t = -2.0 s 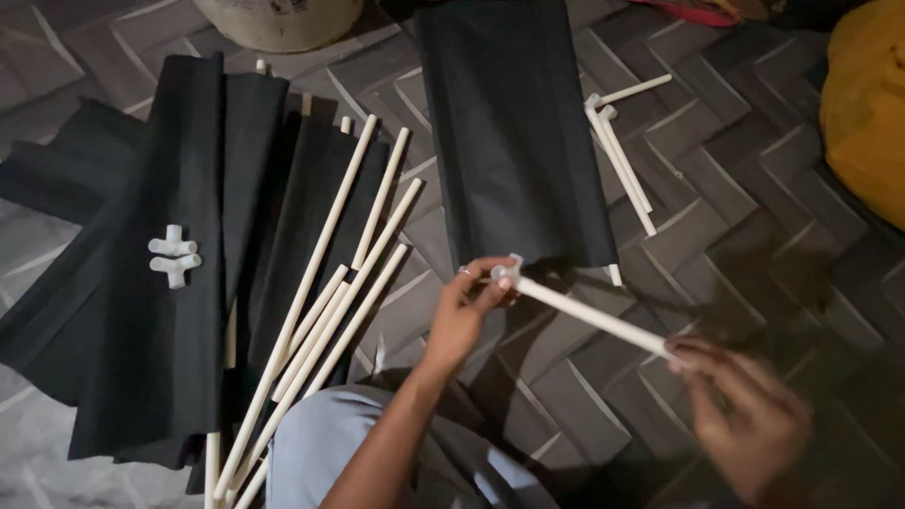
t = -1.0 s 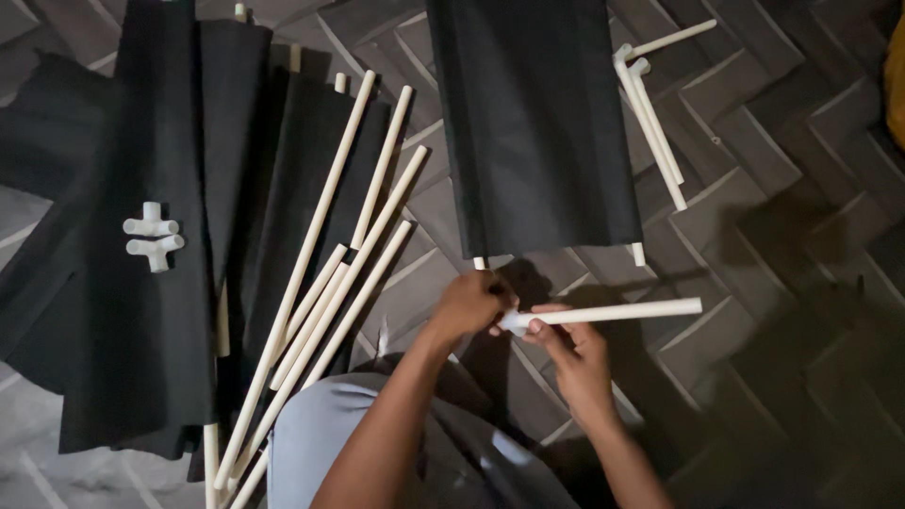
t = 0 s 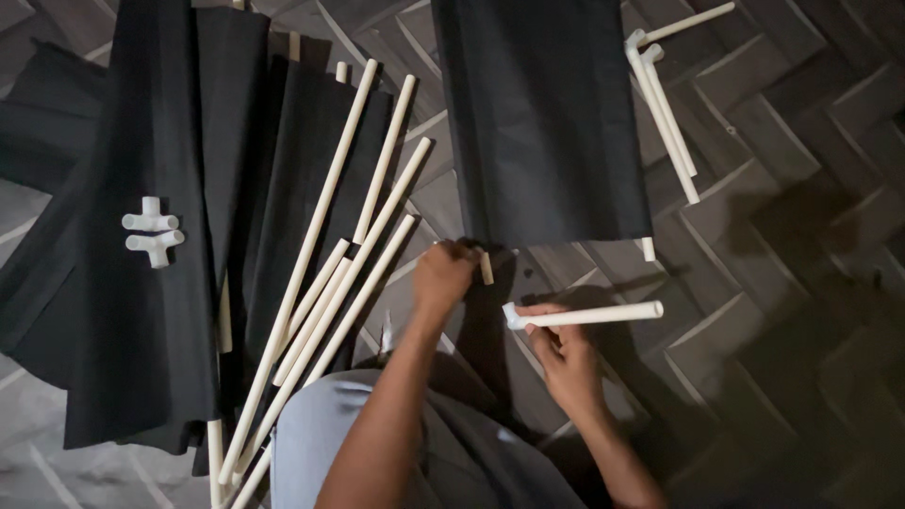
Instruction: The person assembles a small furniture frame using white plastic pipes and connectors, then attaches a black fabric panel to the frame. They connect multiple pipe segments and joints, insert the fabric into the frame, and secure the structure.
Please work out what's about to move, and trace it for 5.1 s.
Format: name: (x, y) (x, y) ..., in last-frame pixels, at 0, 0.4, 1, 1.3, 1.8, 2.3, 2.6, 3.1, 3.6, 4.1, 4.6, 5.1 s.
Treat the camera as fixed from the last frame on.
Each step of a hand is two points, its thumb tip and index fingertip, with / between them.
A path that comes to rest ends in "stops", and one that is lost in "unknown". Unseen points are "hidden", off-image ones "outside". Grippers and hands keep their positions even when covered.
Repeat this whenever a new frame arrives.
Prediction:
short white pipe with corner connector: (584, 315) (565, 311) (568, 301) (572, 300) (570, 290) (565, 294) (559, 290) (544, 240) stops
black fabric panel with side rods: (543, 102) (547, 112) (546, 113) (543, 114) (545, 113) (545, 108) (543, 110) (536, 88) (543, 78) stops
L-shaped pair of joined white pipes: (645, 85) (645, 85) (645, 85) (645, 85) (645, 85) (645, 85) (645, 85) (645, 85) (645, 85) (645, 85) (645, 85) (656, 102)
medium-length plain white pipe: (385, 160) (385, 160) (385, 160) (385, 160) (385, 160) (385, 160) (385, 160) (385, 160) (385, 160) (394, 166) (369, 151) (378, 157)
left hand: (476, 249)/(469, 250) (501, 264)/(487, 265) (508, 264)/(499, 273) (509, 264)/(496, 267) (511, 267)/(495, 272) (509, 258)/(488, 266) (510, 261)/(489, 270) (488, 244)/(479, 242) (454, 220)/(440, 221) (377, 216)/(357, 221) (358, 217)/(346, 211) (411, 215)/(402, 200)
right hand: (530, 326)/(523, 311) (520, 323)/(514, 312) (525, 317)/(520, 305) (525, 311)/(523, 300) (525, 305)/(522, 296) (521, 307)/(518, 295) (525, 302)/(520, 292) (501, 263)/(512, 252) (503, 313)/(513, 300) (507, 321)/(515, 306) (707, 265)/(721, 256) (681, 223)/(694, 217)

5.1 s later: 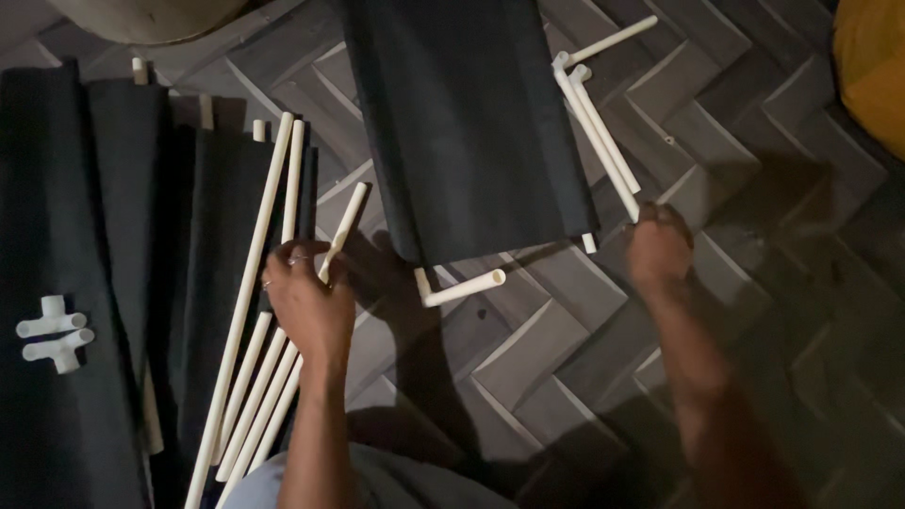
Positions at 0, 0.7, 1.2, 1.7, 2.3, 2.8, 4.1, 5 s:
short white pipe with corner connector: (462, 290) (462, 290) (462, 290) (443, 288) (406, 284) stops
L-shaped pair of joined white pipes: (578, 106) (650, 153) (651, 159) (651, 159) (656, 148) (640, 163) (655, 349) (603, 366)
short white pipe with corner connector: (607, 131) (607, 131) (672, 226) (655, 250) (690, 277) stops
left hand: (334, 263)/(322, 249) (349, 260)/(345, 254) (396, 288)/(395, 254) (420, 303)/(420, 288) (419, 318)/(384, 332) (467, 333)/(443, 332) (560, 353)/(568, 321) (555, 355)/(559, 312)
right hand: (629, 223)/(641, 214) (807, 180)/(815, 186) (688, 261)/(699, 273) (677, 256)/(668, 253) (698, 232)/(731, 217) (686, 229)/(690, 223) (805, 405)/(802, 398) (599, 388)/(574, 356)

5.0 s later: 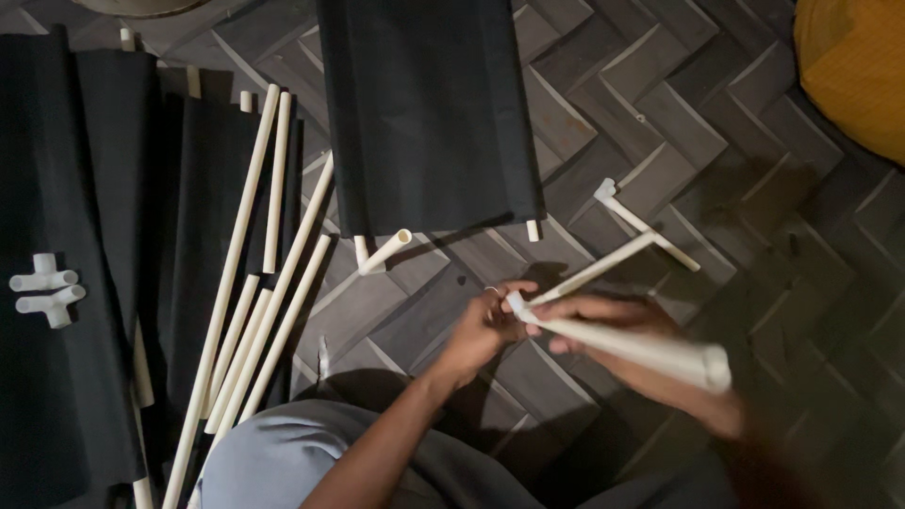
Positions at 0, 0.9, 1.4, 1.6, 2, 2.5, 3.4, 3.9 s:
L-shaped pair of joined white pipes: (573, 329) (591, 264) (609, 348) (604, 337) (614, 293) (533, 261) (498, 293) (480, 279)
left hand: (531, 329)/(535, 290) (520, 333)/(532, 284) (523, 337)/(537, 287) (525, 337)/(538, 284) (525, 338)/(534, 277) (535, 353)/(551, 312) (491, 279)/(487, 282) (483, 275)/(477, 273)
right hand: (568, 348)/(545, 320) (563, 309)/(548, 301) (552, 353)/(540, 331) (550, 345)/(543, 326) (564, 308)/(552, 298) (547, 297)/(551, 290) (542, 289)/(550, 280) (589, 255)/(603, 238)

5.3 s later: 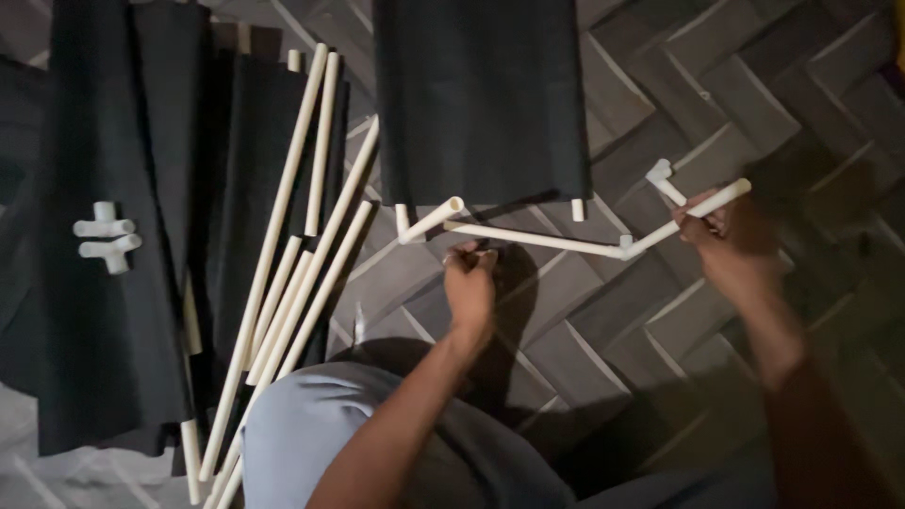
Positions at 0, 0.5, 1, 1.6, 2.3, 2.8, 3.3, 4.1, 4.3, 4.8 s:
short white pipe with corner connector: (430, 222) (364, 199) (414, 201) (401, 222) (419, 230) (428, 227) (407, 219) (394, 223) (393, 220) (367, 196)
black fabric panel with side rods: (481, 71) (438, 71) (471, 74) (477, 79) (484, 82) (517, 99) (520, 108) (521, 116) (523, 117) (529, 122)
L-shaped pair of joined white pipes: (580, 246) (566, 250) (582, 267) (593, 257) (588, 240) (581, 251) (551, 260) (551, 276) (550, 277) (513, 282)
left hand: (488, 250)/(477, 244) (345, 243)/(308, 218) (418, 230)/(405, 212) (433, 239)/(420, 210) (422, 249)/(433, 235) (422, 255)/(430, 227) (427, 231)/(415, 230) (414, 236)/(407, 220) (414, 234)/(404, 221) (404, 235)/(362, 221)
right hand: (680, 215)/(684, 210) (619, 260)/(639, 259) (509, 267)/(505, 245) (523, 249)/(509, 235) (520, 248)/(496, 235) (515, 264)/(491, 246) (494, 240)/(484, 229) (597, 307)/(593, 281) (592, 300)/(593, 284) (562, 313)/(563, 295)

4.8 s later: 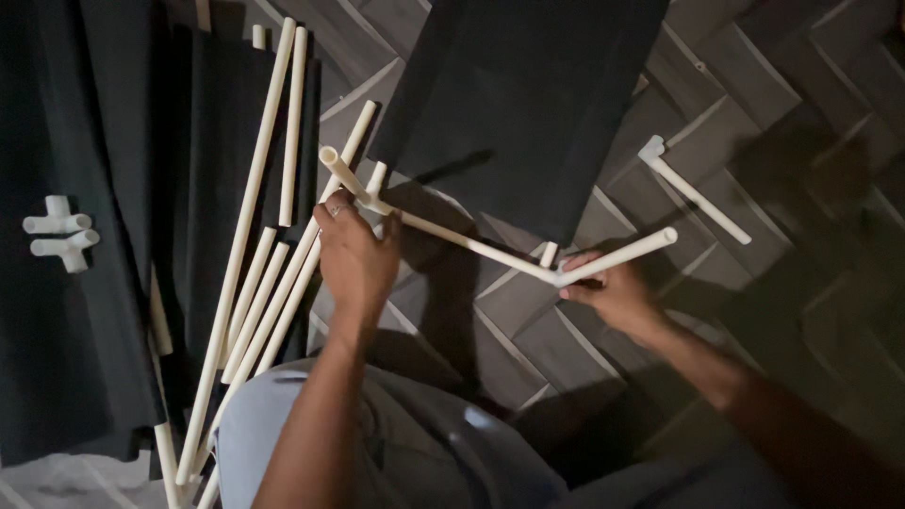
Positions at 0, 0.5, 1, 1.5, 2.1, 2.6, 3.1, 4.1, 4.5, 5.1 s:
short white pipe with corner connector: (348, 180) (297, 153) (288, 154) (280, 131) (285, 135) (278, 128) (284, 116) (301, 73) (301, 65) (290, 79)
black fabric panel with side rods: (526, 88) (526, 81) (523, 84) (522, 90) (520, 92) (523, 96) (537, 93) (565, 91) (567, 84) (564, 80)
L-shaped pair of joined white pipes: (512, 262) (451, 259) (445, 261) (445, 260) (448, 261) (446, 256) (450, 256) (448, 245) stops
left hand: (394, 216)/(347, 203) (516, 296)/(510, 281) (514, 301)/(497, 273) (506, 300)/(492, 280) (508, 304)/(496, 287) (503, 295)/(492, 281) (516, 292)/(498, 282) (502, 285)/(491, 277) stops
right hand: (563, 292)/(564, 273) (532, 292)/(526, 274) (512, 275)/(499, 254) (526, 269)/(526, 260) (529, 269)/(519, 253) (528, 259)/(531, 253) (522, 258)/(535, 257) (530, 258)/(523, 249) (529, 256)/(527, 247) (550, 236)/(528, 216)

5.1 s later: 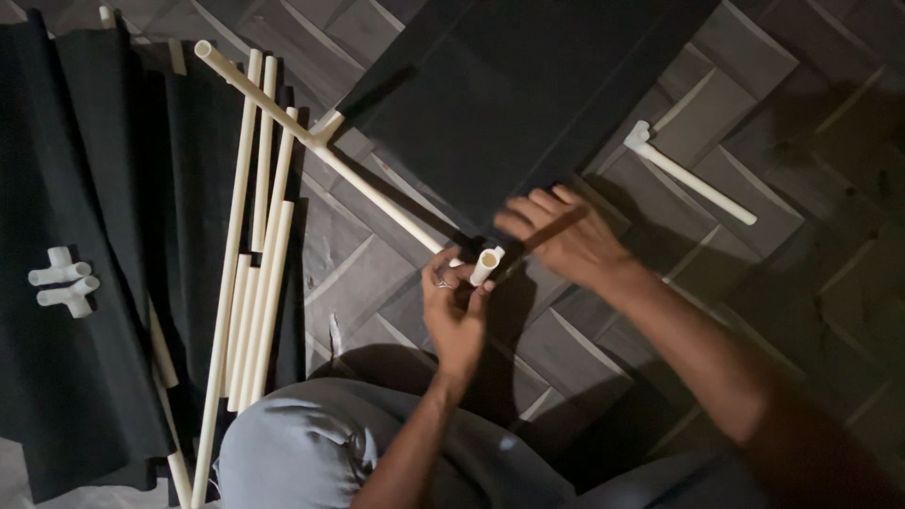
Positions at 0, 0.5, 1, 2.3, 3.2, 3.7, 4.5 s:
short white pipe with corner connector: (259, 98) (247, 103) (256, 108) (255, 134) outside outside outside
black fabric panel with side rods: (529, 73) (524, 78) (554, 85) (500, 72) (588, 79) (537, 110) (529, 114)
L-shaped pair of joined white pipes: (428, 243) (421, 252) (417, 264) (429, 259) (383, 177) (291, 121) (290, 121)
short white pipe with corner connector: (693, 180) (693, 180) (693, 180) (693, 180) (693, 180) (693, 180) (699, 297)
left hand: (485, 282)/(479, 275) (447, 265)/(457, 272) (436, 260)/(458, 281) (459, 265)/(434, 258) (412, 247)/(378, 225) (460, 253)/(415, 222) (480, 266)/(476, 246)
right hand: (531, 229)/(508, 211) (522, 208)/(530, 220) (520, 229)/(523, 235) (562, 193)/(575, 177) (580, 193)/(600, 177) (521, 208)/(521, 193) (698, 318)/(701, 314)

